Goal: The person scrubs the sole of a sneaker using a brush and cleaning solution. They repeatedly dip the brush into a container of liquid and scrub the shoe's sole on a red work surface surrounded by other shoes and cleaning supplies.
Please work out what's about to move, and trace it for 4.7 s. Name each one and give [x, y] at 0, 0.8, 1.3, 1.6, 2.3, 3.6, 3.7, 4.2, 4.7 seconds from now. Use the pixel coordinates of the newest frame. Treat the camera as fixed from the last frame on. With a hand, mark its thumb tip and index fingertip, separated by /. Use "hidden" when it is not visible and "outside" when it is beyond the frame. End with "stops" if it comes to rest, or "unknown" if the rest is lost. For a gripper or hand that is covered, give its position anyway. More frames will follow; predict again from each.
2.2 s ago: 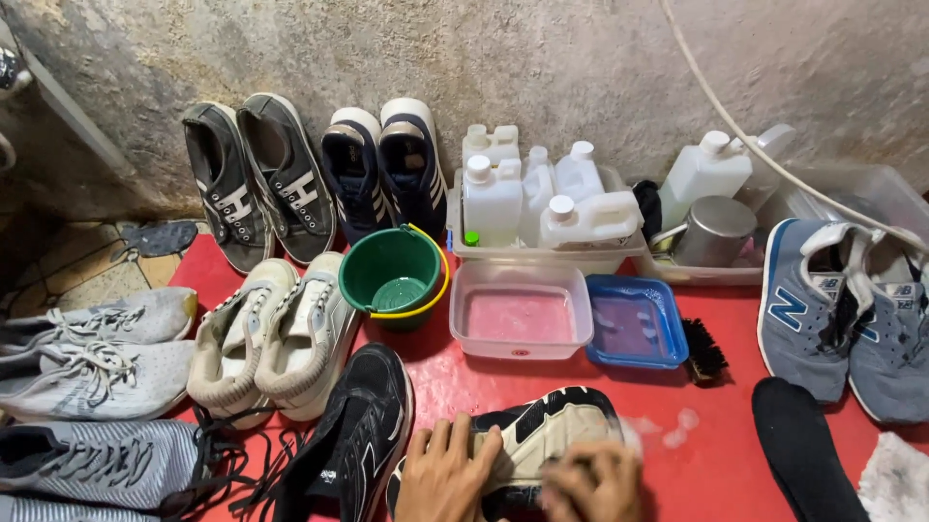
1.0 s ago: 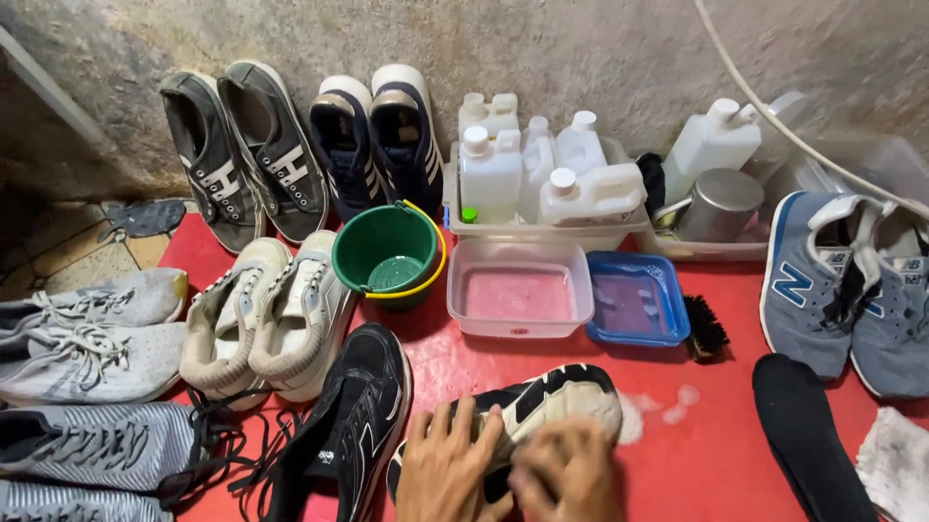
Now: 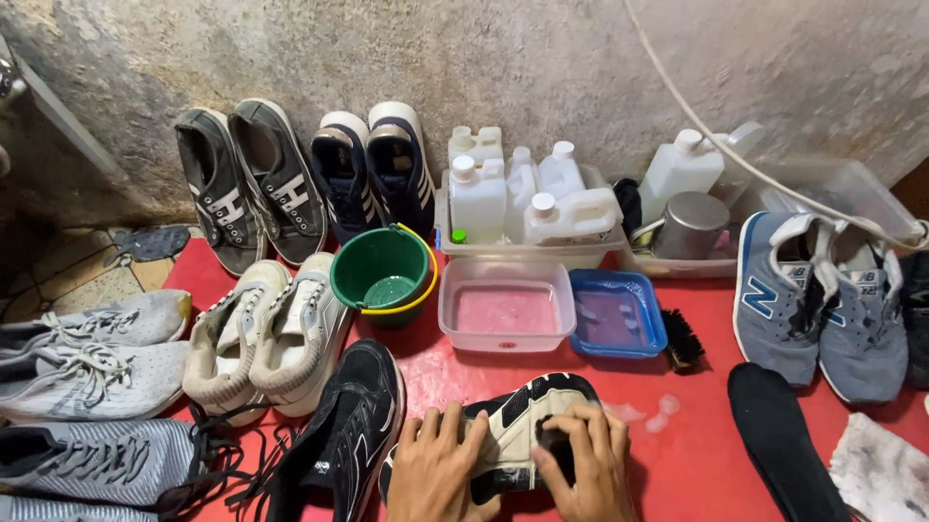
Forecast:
small black scrubbing brush: [559, 449] [605, 421] [581, 418] [574, 423] [572, 431] [557, 443] [557, 447] [549, 462] [566, 428]
left hand: [495, 503]/[479, 420] [490, 483]/[471, 405] [489, 488]/[471, 408] [494, 484]/[472, 408] [462, 457]/[475, 407] [471, 436]/[478, 408] [469, 429]/[477, 408] [486, 498]/[478, 416] [486, 498]/[477, 415]
right hand: [535, 452]/[548, 427] [601, 441]/[593, 395] [552, 446]/[571, 399] [555, 445]/[565, 410] [548, 468]/[552, 429] [533, 461]/[538, 437] [542, 472]/[532, 453] [525, 489]/[529, 449] [546, 446]/[552, 407]

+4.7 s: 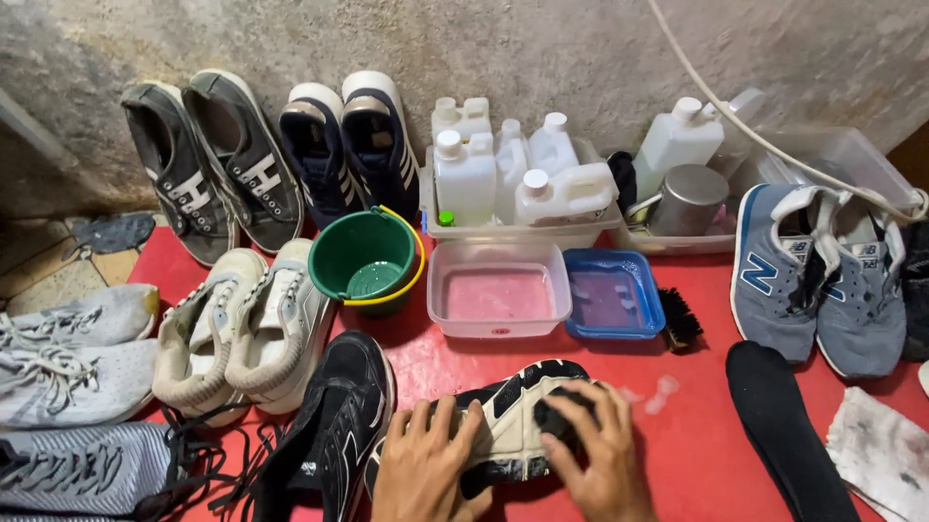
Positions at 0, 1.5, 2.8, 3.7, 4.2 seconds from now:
small black scrubbing brush: [565, 419] [526, 453] [572, 420] [588, 414] [585, 435]
left hand: [484, 493]/[472, 409] [504, 466]/[475, 407] [482, 495]/[474, 408] [492, 482]/[475, 407] [468, 443]/[475, 409]
right hand: [545, 439]/[550, 398] [503, 466]/[503, 436] [552, 433]/[551, 402] [571, 428]/[577, 402] [566, 451]/[573, 428]

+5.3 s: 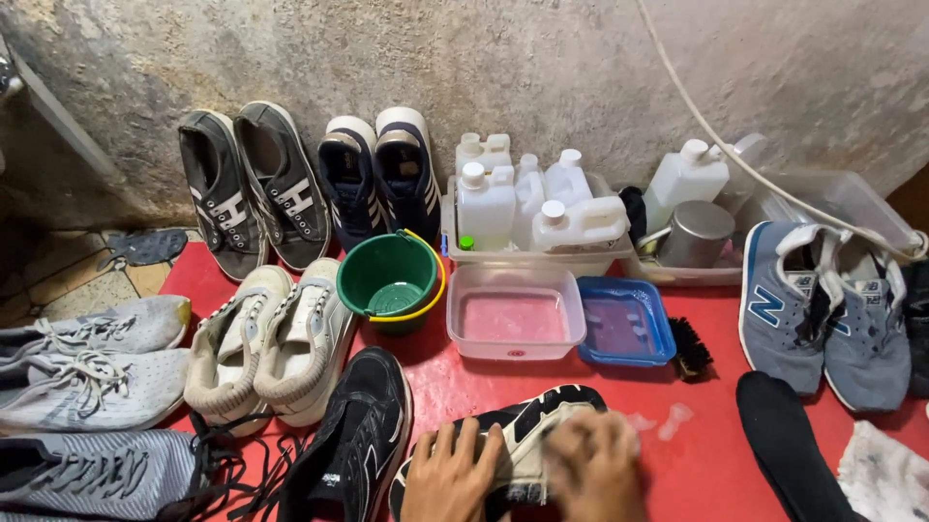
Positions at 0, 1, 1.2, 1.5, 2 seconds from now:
small black scrubbing brush: [572, 455] [545, 477] stops
left hand: [533, 501]/[491, 427] [488, 453]/[499, 432] [487, 460]/[494, 435] [485, 448]/[493, 434] [508, 521]/[496, 437]
right hand: [546, 454]/[553, 434] [511, 488]/[518, 476] [512, 482]/[524, 468] [503, 501]/[506, 479] [514, 476]/[523, 459]

